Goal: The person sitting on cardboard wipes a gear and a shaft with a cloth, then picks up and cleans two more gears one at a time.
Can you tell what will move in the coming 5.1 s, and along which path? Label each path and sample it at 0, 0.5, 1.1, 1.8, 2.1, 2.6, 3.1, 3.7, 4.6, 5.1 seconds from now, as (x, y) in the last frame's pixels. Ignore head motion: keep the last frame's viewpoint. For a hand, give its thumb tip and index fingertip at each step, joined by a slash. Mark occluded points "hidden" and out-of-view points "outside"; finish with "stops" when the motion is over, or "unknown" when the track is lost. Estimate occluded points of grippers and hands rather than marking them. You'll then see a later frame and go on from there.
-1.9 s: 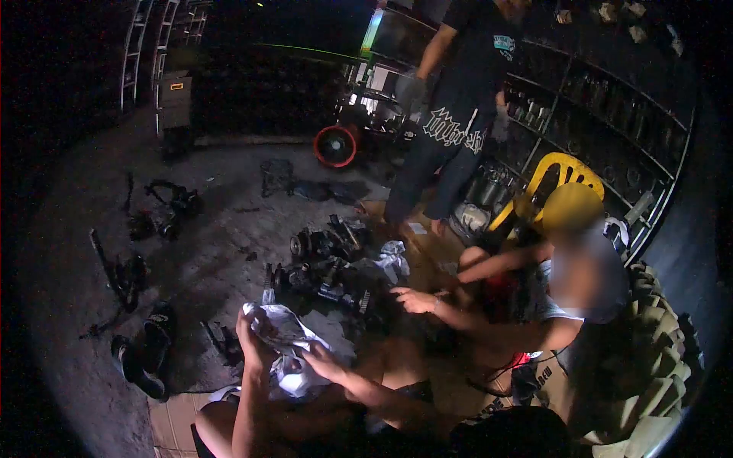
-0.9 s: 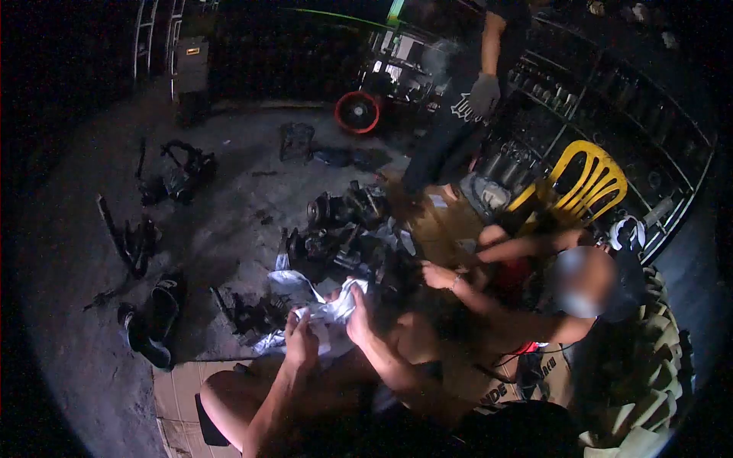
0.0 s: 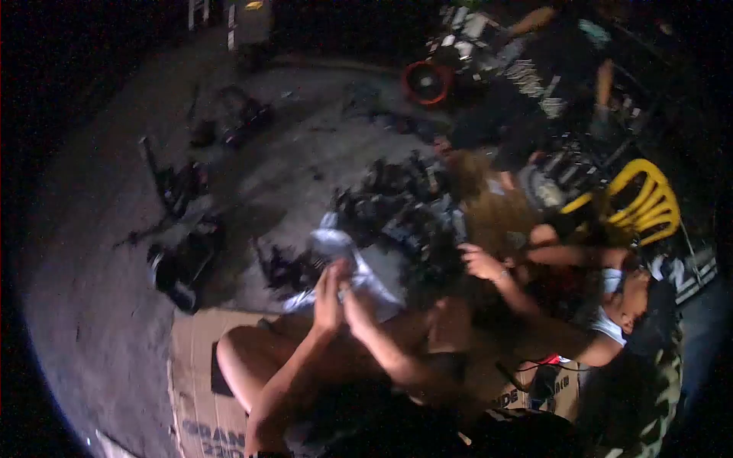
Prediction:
white wiping cloth: (344, 286) (336, 285) (352, 294) (346, 282) (341, 305) (385, 263) (357, 261) (362, 263) (339, 274) (371, 279)
left hand: (331, 270)/(343, 265) (318, 270)/(327, 267) (361, 303)/(354, 280) (340, 301)/(340, 286) (342, 298)/(341, 288) (319, 297)/(316, 299) (309, 237)/(315, 224) (373, 232)/(374, 234) (301, 303)/(297, 297) (285, 280)/(291, 273)
right hand: (340, 279)/(344, 275) (326, 283)/(322, 279) (372, 318)/(357, 320) (354, 289)/(346, 264) (349, 303)/(337, 298) (443, 241)/(440, 247) (391, 275)/(391, 276) (324, 286)/(309, 298) (388, 188)/(397, 216) (395, 181)/(396, 188)

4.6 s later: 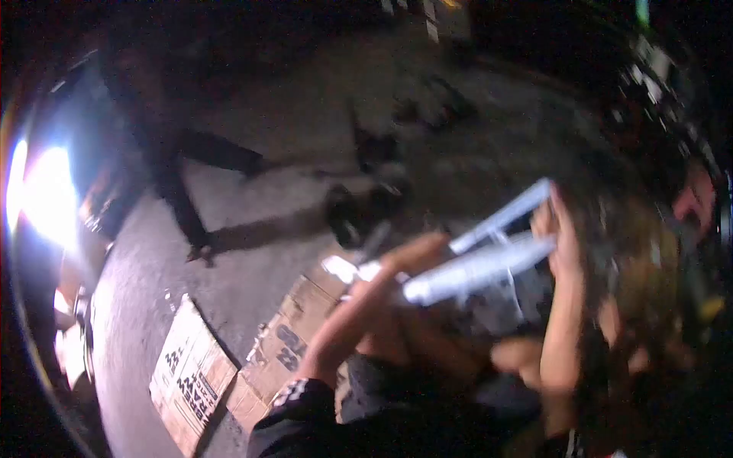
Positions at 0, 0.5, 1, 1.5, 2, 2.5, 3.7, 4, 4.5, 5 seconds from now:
white wiping cloth: (493, 254) (515, 271) (501, 313) (510, 253) (517, 254) (493, 283) (484, 281) (447, 290) (456, 293) (457, 293)
left hand: (450, 269)/(449, 264) (448, 240)/(454, 240) (492, 240)/(493, 248) (507, 287)/(504, 263) (452, 248)/(450, 263) (429, 272)/(430, 263) (404, 262)/(402, 264) (383, 265)/(386, 259) (368, 265)/(369, 265) (364, 267)/(364, 272)
right hand: (553, 191)/(554, 219) (562, 193)/(562, 200) (519, 295)/(519, 281) (531, 234)/(525, 229) (619, 230)/(609, 221) (595, 283)/(590, 283) (616, 276)/(608, 277) (583, 295)/(580, 293) (577, 298)/(574, 297) (589, 297)/(583, 290)

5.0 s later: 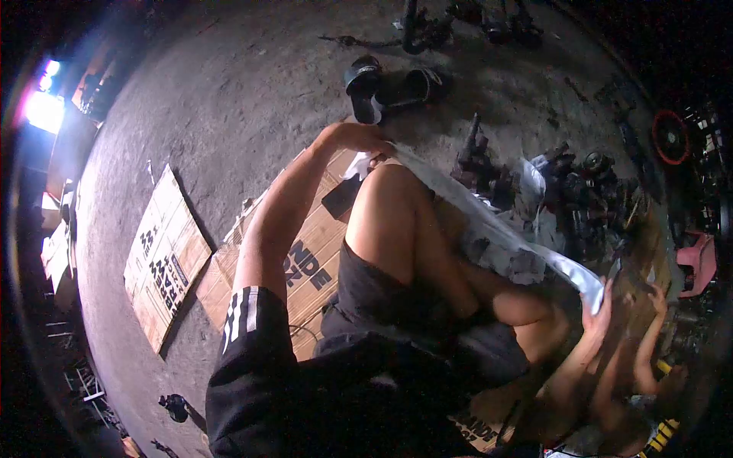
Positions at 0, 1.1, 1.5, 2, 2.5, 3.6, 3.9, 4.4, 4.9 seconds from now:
white wiping cloth: (487, 220) (492, 222) (474, 212) (450, 187) (496, 221) (562, 189) (565, 192) (559, 190) (486, 188)
left hand: (386, 154)/(383, 160) (400, 149)/(396, 149) (485, 199)/(488, 185) (394, 133)/(392, 128) (509, 182)/(510, 128) (552, 223)/(533, 219) (546, 202)/(523, 219) (525, 204)/(516, 221) (500, 141)/(506, 157)
right hand: (603, 288)/(599, 277) (602, 288)/(600, 282) (482, 230)/(495, 199) (488, 229)/(481, 226) (548, 189)/(546, 180) (604, 165)/(592, 173) (601, 175)/(595, 164) (604, 178)/(596, 160) (472, 238)/(481, 225)

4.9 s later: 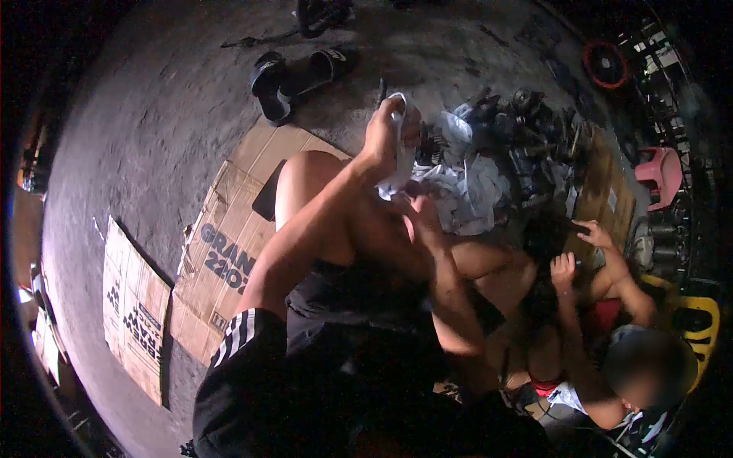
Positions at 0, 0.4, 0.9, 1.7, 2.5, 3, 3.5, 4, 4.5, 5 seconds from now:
white wiping cloth: (400, 149) (408, 160) (430, 229) hidden hidden hidden (412, 130) (364, 133) (393, 138) (420, 143)
dark metal shaft with gears: (421, 143) (421, 143) (421, 143) (402, 131) (406, 129) (402, 114) stops
left hand: (399, 98)/(409, 112) (401, 102)/(414, 129) (414, 260)/(422, 249) (341, 78)/(339, 69) (389, 90)/(364, 76) (372, 89)/(352, 82) (343, 47)/(330, 37) (331, 77)/(329, 68) (343, 80)/(344, 77) (366, 100)/(357, 119)
right hand: (402, 203)/(409, 188) (392, 194)/(397, 180) (456, 211)/(431, 215) (387, 134)/(392, 123) (377, 142)/(388, 142) (398, 128)/(402, 133) (405, 146)/(413, 135) (361, 158)/(370, 134) (383, 173)/(387, 146) (422, 161)/(426, 149)

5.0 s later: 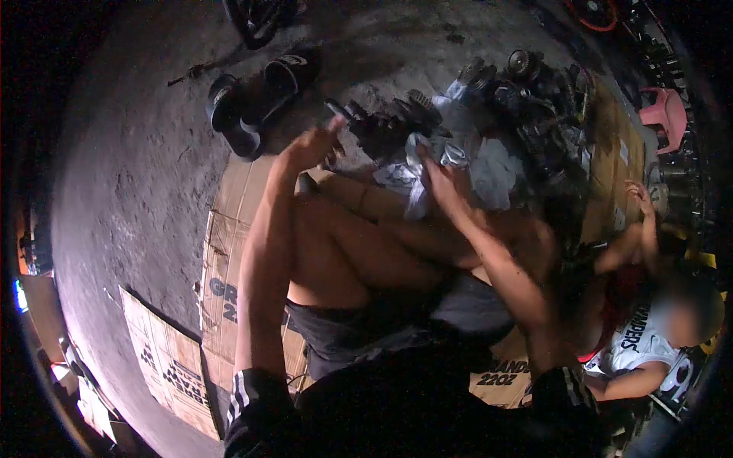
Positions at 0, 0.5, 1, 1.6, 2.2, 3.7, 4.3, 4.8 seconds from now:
white wiping cloth: (416, 149) (393, 129) (381, 119) (376, 111) (432, 169) (386, 110) (396, 110) (444, 172)
dark metal shaft with gears: (389, 126) (380, 126) (372, 136) (368, 137) (379, 132) (376, 130) (375, 131) (385, 127)
left hand: (341, 118)/(336, 139) (353, 125)/(348, 155) (354, 130)/(340, 153) (350, 128)/(338, 149) (352, 135)/(339, 152) (349, 125)/(347, 139) (351, 127)/(347, 135) (357, 124)/(354, 141)
right hand: (423, 171)/(424, 154) (395, 138)/(396, 134) (391, 129)/(391, 127) (381, 117)/(385, 118) (436, 184)/(431, 164) (392, 114)/(397, 111) (402, 125)/(405, 122) (452, 175)/(442, 156)

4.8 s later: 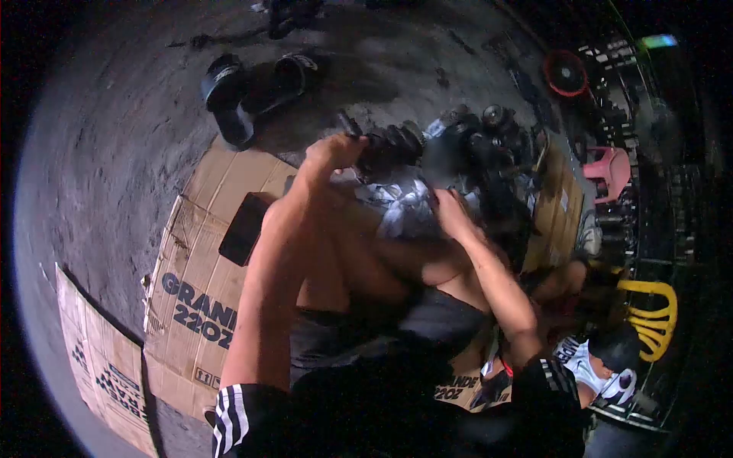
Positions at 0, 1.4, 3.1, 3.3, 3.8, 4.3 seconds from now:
white wiping cloth: (428, 197) (422, 187) (448, 170) (465, 172) (411, 171) (413, 177)
dark metal shaft with gears: (384, 149) (381, 147) (425, 173) (434, 184) (413, 196) (403, 197)
left hand: (365, 139)/(352, 155) (342, 99)/(337, 108) (410, 156)/(408, 151) (428, 186)/(421, 192) (424, 207)/(421, 211) (425, 210)/(421, 213)
right hand: (436, 200)/(428, 184) (422, 197)/(431, 189) (468, 178)/(462, 177) (471, 174)/(462, 169) (417, 189)/(413, 174) (416, 189)/(417, 176)

